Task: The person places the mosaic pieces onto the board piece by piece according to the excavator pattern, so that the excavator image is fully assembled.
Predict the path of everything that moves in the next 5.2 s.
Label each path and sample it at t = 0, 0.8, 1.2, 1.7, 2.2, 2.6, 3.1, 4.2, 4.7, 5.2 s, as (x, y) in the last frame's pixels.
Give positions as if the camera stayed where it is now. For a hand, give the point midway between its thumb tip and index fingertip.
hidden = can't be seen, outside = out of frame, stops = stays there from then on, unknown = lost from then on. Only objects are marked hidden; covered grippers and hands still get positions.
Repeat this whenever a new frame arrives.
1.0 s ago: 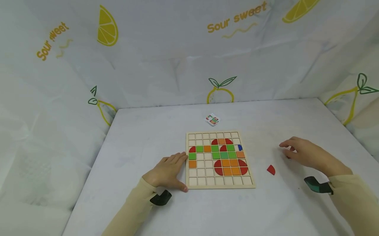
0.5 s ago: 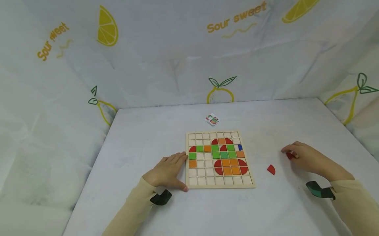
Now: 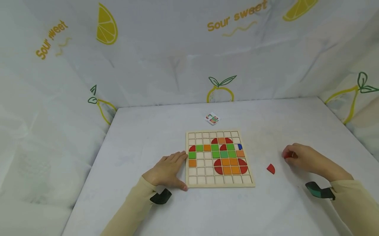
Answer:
red quarter-circle mosaic piece: (288, 155) (241, 146) (222, 146) (208, 153) (205, 161) (201, 169) (198, 174) (200, 170) stops
right hand: (290, 160) (248, 147) (227, 147) (212, 154) (210, 161) (206, 168) (201, 172) (213, 157) (252, 150) (272, 157)

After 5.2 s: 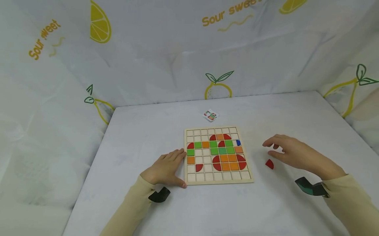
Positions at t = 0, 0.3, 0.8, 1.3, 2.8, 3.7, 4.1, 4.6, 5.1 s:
red quarter-circle mosaic piece: (270, 164) (270, 164) (270, 164) (267, 164) (248, 151) (205, 145) (198, 151) (190, 162) (189, 167)
right hand: (270, 152) (274, 158) (272, 165) (270, 168) (249, 155) (207, 150) (198, 154) (190, 164) (189, 170)

